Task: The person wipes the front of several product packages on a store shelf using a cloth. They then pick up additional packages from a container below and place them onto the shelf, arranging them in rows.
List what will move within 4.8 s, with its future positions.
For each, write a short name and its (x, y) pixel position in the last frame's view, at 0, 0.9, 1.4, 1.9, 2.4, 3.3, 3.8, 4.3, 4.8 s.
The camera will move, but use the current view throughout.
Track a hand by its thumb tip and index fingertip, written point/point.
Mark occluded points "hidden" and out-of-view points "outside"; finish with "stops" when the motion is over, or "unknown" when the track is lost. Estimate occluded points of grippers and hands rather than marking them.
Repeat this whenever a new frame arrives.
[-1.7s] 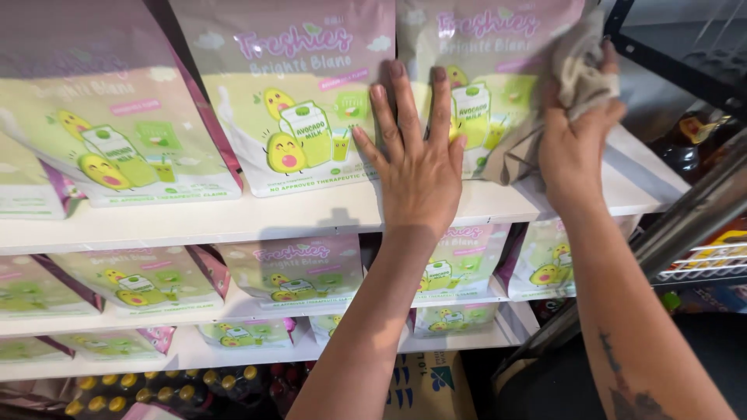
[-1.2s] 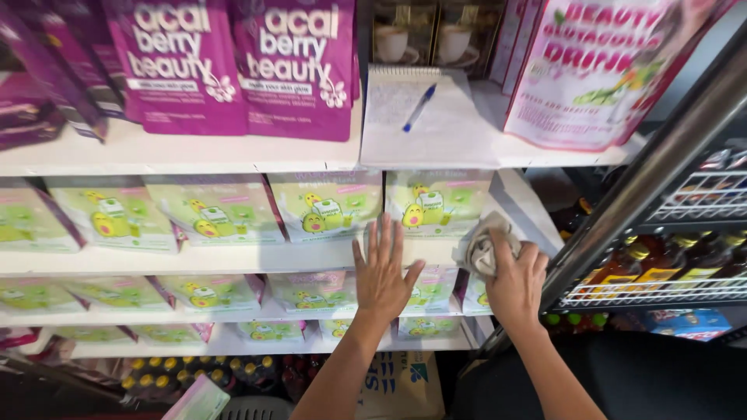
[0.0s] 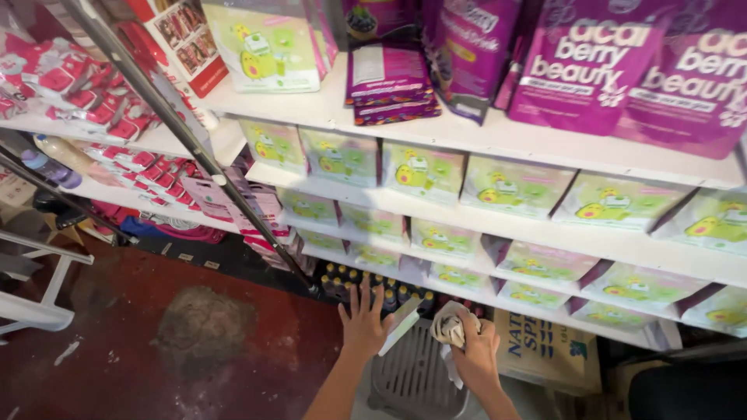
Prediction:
grey cleaning cloth: (449, 330) (416, 308) (391, 248) (407, 319) (406, 326) (454, 268) (471, 242) (338, 287) (323, 301)
green and pink avocado milk pouch: (400, 323) (400, 323) (400, 323) (400, 323) (405, 321) (431, 337) (440, 320) (469, 327) (433, 308)
left hand: (392, 313)/(381, 287) (380, 309)/(382, 278) (356, 236)/(359, 198) (370, 312)/(383, 286) (377, 313)/(389, 291) (362, 277)/(396, 309) (377, 297)/(395, 310) (388, 301)/(407, 316) (361, 282)/(385, 289)
right hand: (456, 348)/(460, 312) (422, 326)/(427, 290) (394, 271)/(405, 229) (399, 319)/(423, 310) (393, 329)/(419, 327) (436, 284)/(440, 263) (465, 267)/(472, 239) (329, 314)/(343, 270) (294, 335)/(318, 298)

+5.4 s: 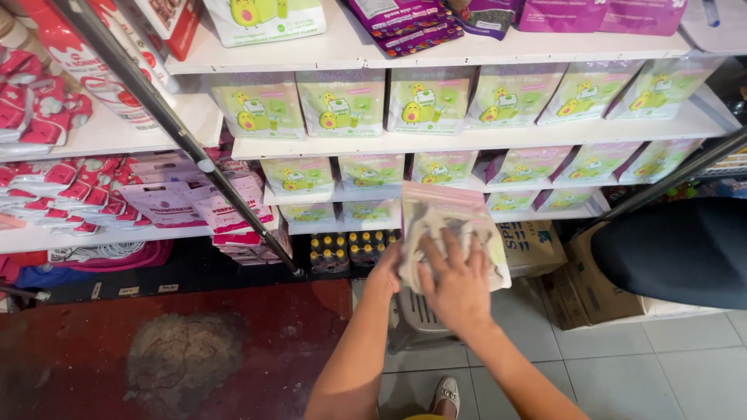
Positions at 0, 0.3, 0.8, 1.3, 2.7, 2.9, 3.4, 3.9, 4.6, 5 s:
grey cleaning cloth: (434, 239) (448, 208) (436, 231) (472, 243) (536, 282) (544, 268) (469, 218) (466, 222) (423, 213) (466, 200)
green and pink avocado milk pouch: (455, 237) (481, 252) (479, 241) (472, 243) (485, 247) (482, 242) (475, 221) (431, 249) (399, 239) (440, 241)
left hand: (412, 232)/(424, 240) (433, 232)/(449, 244) (421, 226)/(443, 229) (432, 235)/(444, 239) (441, 231)/(455, 239) (439, 219)/(449, 224) (446, 215)/(473, 200) (454, 225)/(462, 200) (396, 215)/(425, 197) (427, 206)/(454, 192)
right hand: (421, 265)/(426, 236) (438, 214)/(446, 194) (415, 244)/(421, 214) (445, 267)/(453, 237) (542, 259)/(511, 252) (537, 254)/(525, 240) (434, 260)/(445, 220) (469, 244)/(481, 208) (428, 226)/(436, 204) (457, 197)/(468, 182)

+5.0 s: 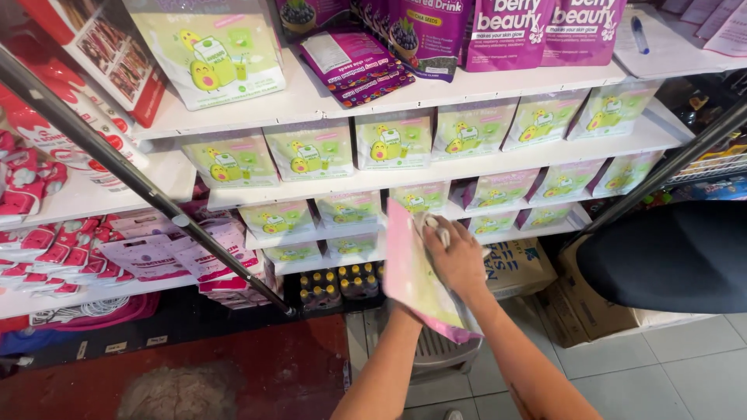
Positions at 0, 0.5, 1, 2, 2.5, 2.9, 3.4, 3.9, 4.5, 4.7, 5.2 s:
grey cleaning cloth: (438, 233) (465, 258) (456, 265) (470, 255) (370, 148) (293, 83) (288, 84) (292, 86) (296, 81) (295, 84) (366, 184)
green and pink avocado milk pouch: (420, 274) (433, 278) (441, 289) (447, 302) (448, 291) stops
green and pink avocado milk pouch: (210, 49) (210, 49) (210, 49) (210, 49) (210, 49) (210, 49) (233, 52) (239, 55) (246, 47) (245, 46) (293, 128)
left hand: (401, 241)/(427, 225) (426, 243)/(409, 240) (434, 265)/(435, 252) (427, 267)/(427, 249) (310, 140)/(299, 117) (235, 89)/(191, 63) (251, 88)/(183, 68) (251, 89)/(184, 69) (226, 86)/(216, 86) (218, 84)/(215, 89) (238, 148)/(246, 144)
right hand: (428, 232)/(439, 215) (461, 267)/(458, 243) (468, 280)/(458, 265) (477, 265)/(476, 247) (385, 145)/(389, 124) (303, 79)/(302, 58) (293, 89)/(298, 45) (293, 89)/(301, 46) (296, 81)/(303, 74) (298, 84)/(300, 74) (360, 164)/(366, 143)

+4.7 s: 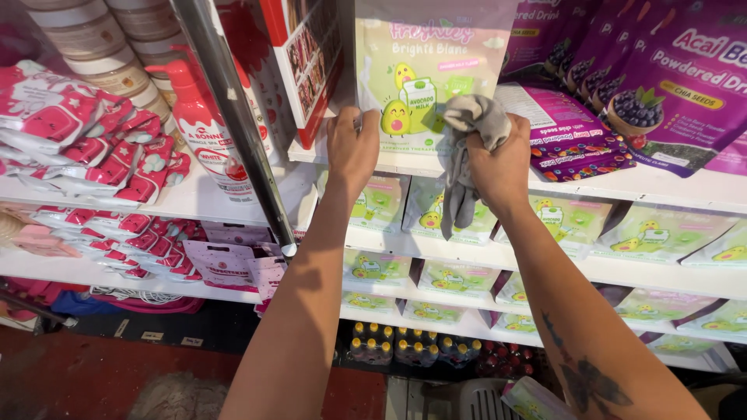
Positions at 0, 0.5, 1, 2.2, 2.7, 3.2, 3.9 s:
grey cleaning cloth: (469, 134) (557, 306) (726, 386) (587, 378) (537, 414) outside outside
green and pink avocado milk pouch: (428, 76) (479, 204) (507, 359) outside (584, 410) (584, 415) (607, 404)
left hand: (373, 113)/(362, 116) (390, 209)/(394, 200) (461, 351)/(483, 364) (538, 396)/(557, 405) (522, 385)/(541, 398) (519, 381)/(538, 394) (618, 383)/(624, 396)
right hand: (476, 136)/(481, 123) (557, 275)/(569, 245) outside/(722, 328) (563, 402)/(567, 364) outside/(522, 399) outside outside

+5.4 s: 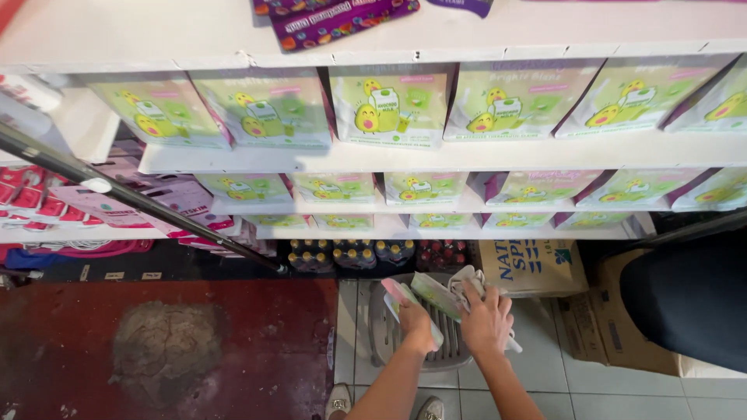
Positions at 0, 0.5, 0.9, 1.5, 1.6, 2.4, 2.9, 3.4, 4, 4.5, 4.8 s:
grey cleaning cloth: (469, 287) (469, 297) (466, 295) (420, 227) (383, 191) outside outside outside outside (274, 240) (419, 327)
green and pink avocado milk pouch: (409, 310) (410, 306) (420, 304) (420, 298) stops
green and pink avocado milk pouch: outside outside outside outside outside outside outside outside outside (85, 105) (306, 258)
left hand: (404, 299)/(408, 302) (425, 301)/(429, 308) (430, 319)/(409, 279) (351, 270)/(352, 214) (319, 234)/(313, 177) outside outside outside outside outside/(94, 105) (273, 228)/(310, 241)
right hand: (461, 310)/(465, 282) (465, 310)/(463, 292) (461, 308)/(466, 292) (422, 248)/(426, 227) (386, 216)/(392, 193) outside outside outside outside (243, 157)/(248, 151) (383, 285)/(376, 273)

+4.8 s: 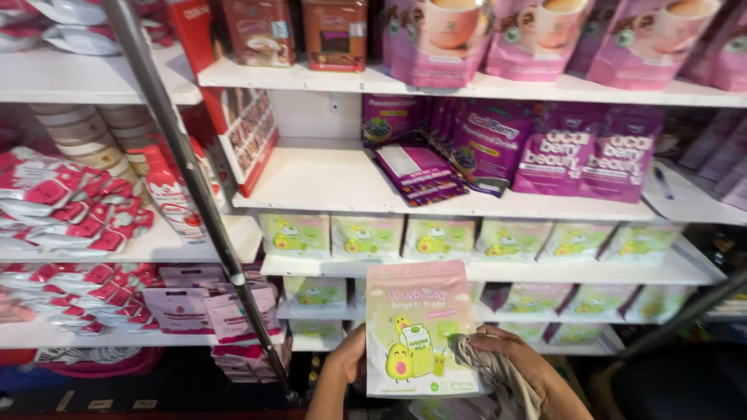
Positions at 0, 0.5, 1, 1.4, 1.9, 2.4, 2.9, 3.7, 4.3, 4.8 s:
grey cleaning cloth: (502, 373) (465, 350) (480, 324) (444, 335) (463, 369) (509, 382) (530, 349) (552, 345) (505, 393) (506, 349)
green and pink avocado milk pouch: (420, 329) (474, 362) (460, 363) (497, 393) (506, 390) (474, 378) (508, 387) (534, 336) (479, 360) (490, 354)
left hand: (380, 317)/(399, 329) (434, 348)/(451, 359) (434, 346)/(450, 355) (453, 367)/(466, 375) (451, 360)/(467, 362) (445, 354)/(456, 366) (468, 357)/(481, 369) (451, 295)/(469, 315) (452, 322)/(459, 326) (482, 329)/(499, 333)
right hand: (474, 345)/(465, 340) (480, 361)/(482, 331) (465, 338)/(481, 316) (436, 347)/(447, 325) (443, 398)/(450, 365) (479, 400)/(491, 369) (523, 341)/(535, 330) (555, 372)/(558, 339) outside/(500, 402) (506, 310)/(503, 279)

